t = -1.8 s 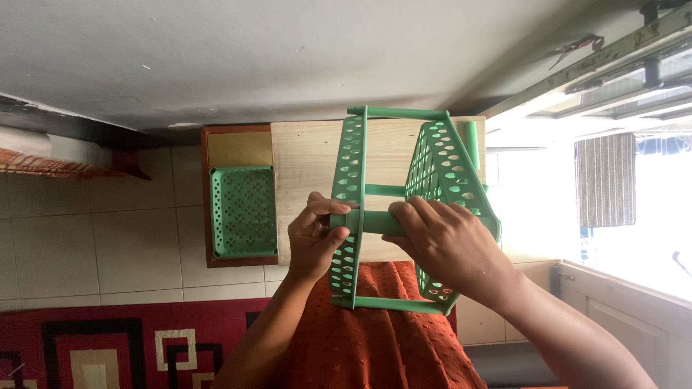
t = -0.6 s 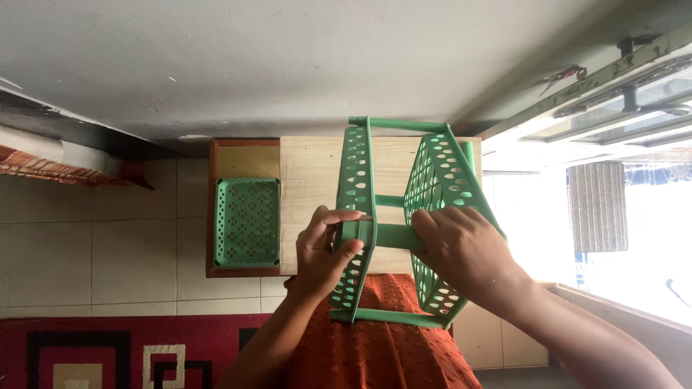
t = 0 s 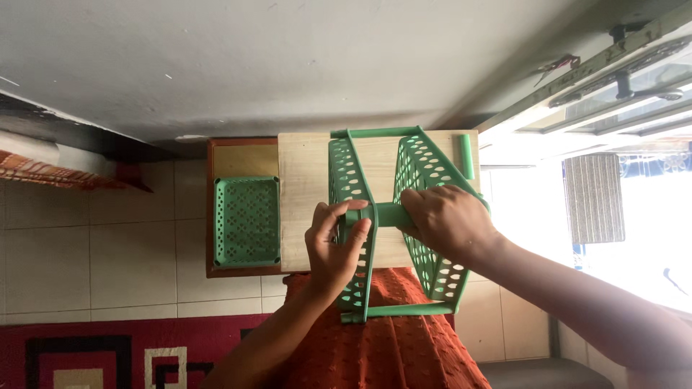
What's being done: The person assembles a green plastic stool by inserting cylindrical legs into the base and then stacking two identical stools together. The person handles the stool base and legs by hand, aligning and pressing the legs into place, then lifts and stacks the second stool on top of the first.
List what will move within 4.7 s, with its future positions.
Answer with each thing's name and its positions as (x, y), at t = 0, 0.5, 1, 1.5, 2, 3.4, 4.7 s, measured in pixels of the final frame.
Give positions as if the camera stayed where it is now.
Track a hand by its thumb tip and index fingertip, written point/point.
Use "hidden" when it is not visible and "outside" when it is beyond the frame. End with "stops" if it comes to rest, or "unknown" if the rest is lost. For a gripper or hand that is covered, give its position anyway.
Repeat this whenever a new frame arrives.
green two-tier plastic rack: (398, 221) (373, 198) (375, 197) (377, 195) (386, 196) (393, 207) (376, 214)
left hand: (367, 221)/(361, 207) (325, 139)/(324, 130) (330, 134)/(321, 121) (330, 244)/(342, 219) (336, 235)/(344, 216) (380, 227)/(370, 196) (350, 161)/(335, 143)
right hand: (394, 220)/(417, 212) (385, 290)/(380, 240) (389, 265)/(386, 249) (379, 265)/(381, 245) (388, 258)/(400, 232) (391, 226)/(396, 211) (370, 302)/(370, 292)

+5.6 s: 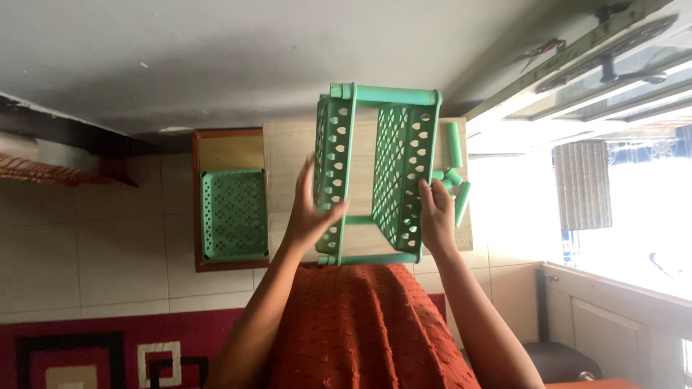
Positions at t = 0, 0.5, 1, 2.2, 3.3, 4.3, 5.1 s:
green two-tier plastic rack: (374, 173) (366, 187) (369, 192) (376, 191) (372, 199) (357, 205) (374, 193)
left hand: (349, 206)/(315, 153) (347, 281)/(332, 211) (342, 253)/(331, 224) (336, 208)/(342, 201) (336, 211)/(342, 204) (312, 144)/(329, 146) (300, 278)/(327, 221)
right hand: (423, 183)/(415, 191) (423, 175)/(414, 181) (419, 177)/(411, 176) (366, 225)/(383, 210) (362, 230)/(387, 211) (412, 207)/(421, 188) (450, 162)/(444, 147)

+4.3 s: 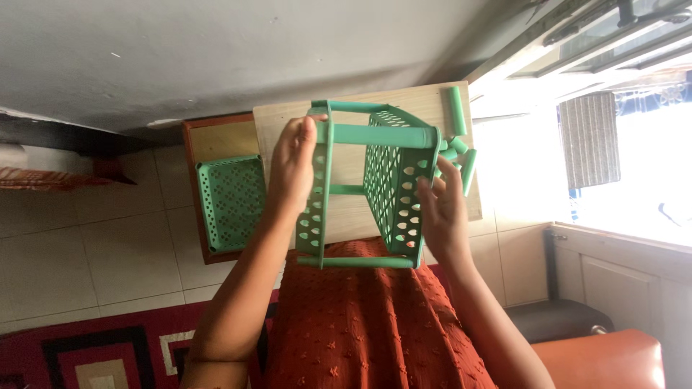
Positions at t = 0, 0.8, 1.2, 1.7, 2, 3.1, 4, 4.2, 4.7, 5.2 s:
green two-tier plastic rack: (363, 184) (377, 167) (379, 154) (381, 161) (390, 163) (404, 146) (354, 184) (345, 181) (352, 175) (354, 171)
left hand: (310, 121)/(328, 122) (309, 264)/(332, 202) (349, 225)/(347, 208) (333, 196)/(335, 188) (335, 190)/(351, 186) (342, 149)/(330, 125) (308, 166)/(313, 168) (301, 168)/(304, 168) (307, 163)/(307, 168) (314, 161)/(313, 183)
right hand: (421, 181)/(430, 160) (460, 129)/(452, 114) (451, 112)/(450, 101) (363, 216)/(382, 197) (365, 218)/(391, 207) (450, 140)/(455, 158) (440, 152)/(430, 144) (404, 192)/(404, 180) (396, 181)/(404, 175) (401, 176)/(405, 175)

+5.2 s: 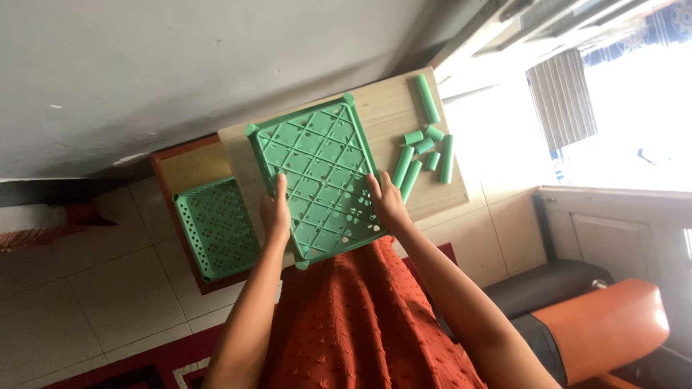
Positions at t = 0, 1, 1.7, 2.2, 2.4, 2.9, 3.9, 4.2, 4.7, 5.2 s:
green two-tier plastic rack: (321, 180) (334, 197) stops
long green tube leg: (447, 159) (447, 159) (441, 153) (456, 153) (465, 146) (424, 111) (372, 104) (363, 110) stops
left hand: (282, 176)/(287, 197) (394, 179)/(391, 170) (421, 184)/(418, 177) (447, 163)/(438, 160) (456, 156)/(451, 149) (342, 101)/(332, 93) (355, 129)/(359, 114) (359, 131)/(361, 116) (364, 162)/(349, 126) (365, 164)/(345, 129)
right hand: (371, 176)/(376, 174) (429, 191)/(429, 191) (431, 175)/(441, 174) (434, 179)/(439, 178) (441, 172)/(445, 167) (413, 115)/(408, 113) (364, 118)/(366, 105) (352, 116)/(358, 103) (357, 107)/(358, 123) (352, 109)/(357, 124)

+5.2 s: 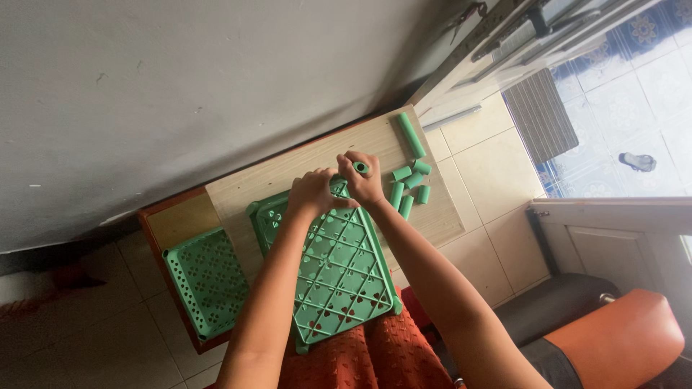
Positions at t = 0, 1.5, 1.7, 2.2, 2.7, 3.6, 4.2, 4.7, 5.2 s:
long green tube leg: (354, 173) (368, 170) stops
long green tube leg: (405, 207) (399, 218) (403, 217) (448, 211) (458, 256) (429, 314) (414, 309) (405, 304) (396, 306)
left hand: (358, 210)/(335, 173) (378, 227)/(379, 225) (387, 226)/(388, 217) (416, 252)/(414, 237) (382, 300)/(386, 280) (388, 319)/(399, 274) (384, 310)/(392, 270) (402, 298)/(398, 285) (392, 288)/(394, 255)
right hand: (341, 158)/(347, 172) (398, 218)/(406, 221) (401, 216)/(409, 220) (456, 207)/(453, 200) (476, 245)/(470, 237) (442, 303)/(429, 314) (419, 297)/(408, 302) (410, 290)/(402, 292) (381, 318)/(384, 308)

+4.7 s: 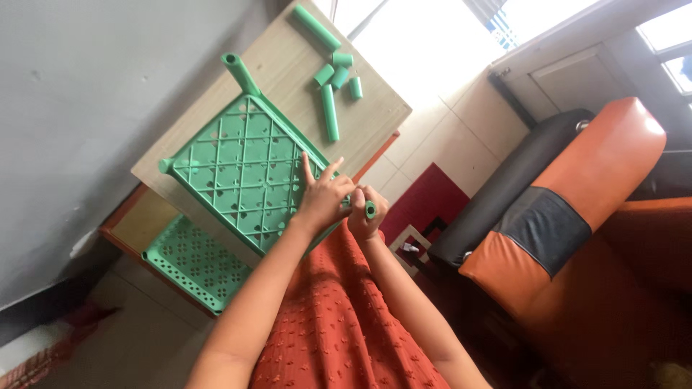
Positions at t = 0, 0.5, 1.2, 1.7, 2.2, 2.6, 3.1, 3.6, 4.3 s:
green two-tier plastic rack: (255, 178) (255, 178) (263, 161) (260, 135) (262, 127) (259, 135) stops
long green tube leg: (241, 75) (241, 75) (141, 90) (110, 127) (124, 132) (119, 137) (123, 142) stops
long green tube leg: (362, 205) (364, 212) (355, 116) (293, 14) (274, 2) (272, 17) (268, 11) stops
long green tube leg: (330, 112) (330, 112) (330, 112) (330, 112) (330, 112) (330, 112) (344, 93) (364, 98) (319, 113)
left hand: (360, 202)/(354, 191) (343, 194)/(336, 162) (211, 134)/(183, 143) (199, 162)/(182, 167) (204, 163)/(187, 167) (208, 159)/(162, 161) (346, 130)/(323, 95) (337, 143)/(322, 86) (335, 137)/(321, 85)
right hand: (359, 190)/(355, 195) (352, 227)/(355, 218) (346, 145)/(340, 139) (318, 70)/(315, 64) (307, 61)/(293, 45) (348, 81)/(345, 82) (346, 111)/(358, 107) (382, 114)/(383, 106) (348, 119)/(350, 109)

